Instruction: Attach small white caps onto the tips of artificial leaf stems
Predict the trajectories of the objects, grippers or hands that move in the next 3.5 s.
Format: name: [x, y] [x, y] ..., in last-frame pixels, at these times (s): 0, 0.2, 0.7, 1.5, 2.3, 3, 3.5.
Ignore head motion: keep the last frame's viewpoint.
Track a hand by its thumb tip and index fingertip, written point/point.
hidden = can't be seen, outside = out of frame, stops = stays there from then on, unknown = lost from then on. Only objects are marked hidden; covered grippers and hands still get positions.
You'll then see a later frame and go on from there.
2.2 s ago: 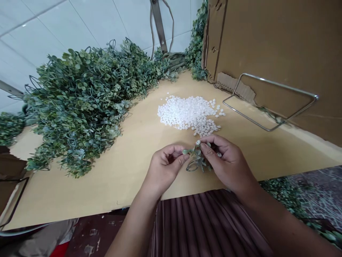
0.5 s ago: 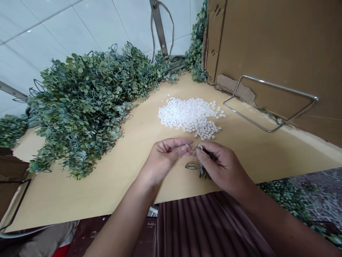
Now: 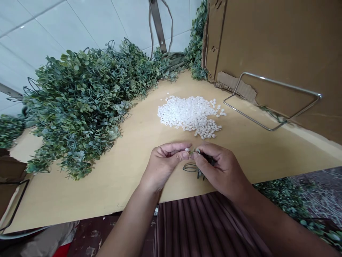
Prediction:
left hand: [195, 154]/[189, 146] [196, 154]/[190, 147] [197, 155]/[192, 149] [197, 155]/[192, 152] stops
right hand: [196, 154]/[207, 167] [195, 154]/[205, 168] [198, 156]/[205, 168] [199, 157]/[209, 169] [199, 157]/[203, 167] [198, 158]/[203, 168] [195, 157]/[199, 168]

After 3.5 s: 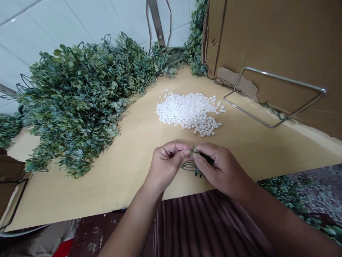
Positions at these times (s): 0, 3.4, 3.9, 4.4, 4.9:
green artificial leaf sprig: hidden [143, 50] [156, 159] [180, 172] [186, 168]
left hand: [195, 150]/[193, 152] [168, 149]/[166, 134] [153, 157]/[157, 152] [176, 166]/[184, 165] [162, 156]/[167, 152]
right hand: [195, 155]/[199, 167] [153, 55]/[153, 65] [171, 183]/[168, 177] [177, 156]/[178, 149] [184, 155]/[183, 153]

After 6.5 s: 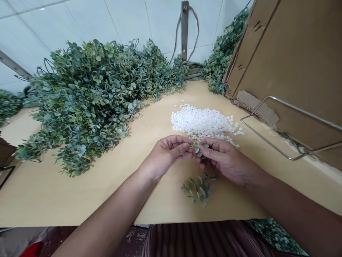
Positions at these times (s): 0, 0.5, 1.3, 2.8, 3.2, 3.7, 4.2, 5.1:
green artificial leaf sprig: [201, 178] [202, 171] [205, 168] [205, 168] [204, 168] [204, 168] [204, 168] [205, 165]
left hand: [191, 145]/[192, 144] [193, 148]/[193, 146] [196, 149]/[197, 144] [201, 146]/[199, 142] [201, 146]/[200, 144] [198, 145]/[197, 143] [200, 145]/[197, 144] [204, 147]/[200, 143]
right hand: [196, 148]/[197, 150] [196, 147]/[199, 151] [201, 146]/[204, 148] [201, 147]/[202, 150] [200, 147]/[201, 150] [200, 148]/[202, 150] [203, 148]/[204, 152] [205, 148]/[207, 151]

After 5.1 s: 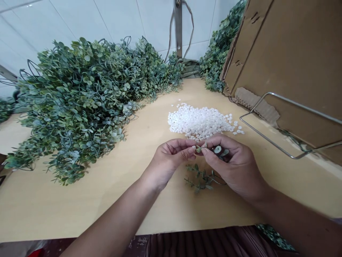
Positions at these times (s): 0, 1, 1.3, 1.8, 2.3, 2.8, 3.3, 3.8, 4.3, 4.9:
green artificial leaf sprig: [204, 170] [199, 170] [199, 170] [210, 163] [204, 171] [206, 167] [213, 163] [207, 166] stops
left hand: [203, 151]/[198, 146] [199, 149]/[196, 145] [201, 150]/[198, 145] [194, 163]/[198, 160] [189, 159]/[192, 159] [186, 138]/[186, 137] [189, 134]/[188, 134] [200, 150]/[197, 147] [201, 151]/[199, 146] [203, 152]/[200, 146]
right hand: [204, 151]/[205, 154] [202, 153]/[206, 161] [202, 153]/[206, 160] [212, 139]/[213, 143] [196, 159]/[197, 156] [200, 152]/[199, 158] [204, 147]/[205, 155] [203, 150]/[209, 161] stops

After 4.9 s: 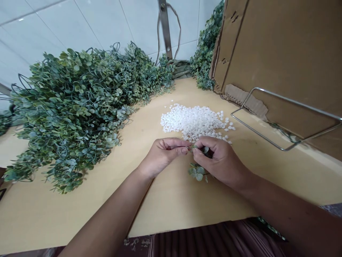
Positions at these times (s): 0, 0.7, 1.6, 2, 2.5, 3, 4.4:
green artificial leaf sprig: [198, 165] [198, 167] [197, 166] [197, 168] [198, 167] [198, 167] [197, 155]
small white cap: [189, 148] hidden hidden hidden hidden hidden [188, 140]
left hand: [193, 151]/[190, 146] [194, 153]/[192, 151] [194, 147]/[189, 144] [197, 151]/[190, 149] [195, 149]/[189, 146] [196, 149]/[190, 146] [194, 141]/[190, 137]
right hand: [196, 151]/[199, 159] [194, 151]/[196, 159] [193, 150]/[197, 157] [192, 151]/[195, 159] [191, 151]/[194, 158] [191, 150]/[192, 158] [195, 137]/[195, 145]

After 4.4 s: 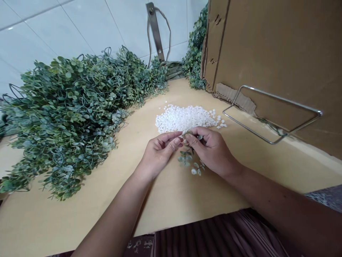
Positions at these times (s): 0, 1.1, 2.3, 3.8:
green artificial leaf sprig: [190, 153] [196, 161] [203, 163] [203, 164]
left hand: [186, 140]/[183, 136] [187, 152]/[186, 161] [190, 141]/[186, 135] [193, 144]/[188, 139]
right hand: [187, 136]/[188, 144] [187, 147]/[183, 148] [192, 142]/[191, 148] [191, 145]/[192, 151]

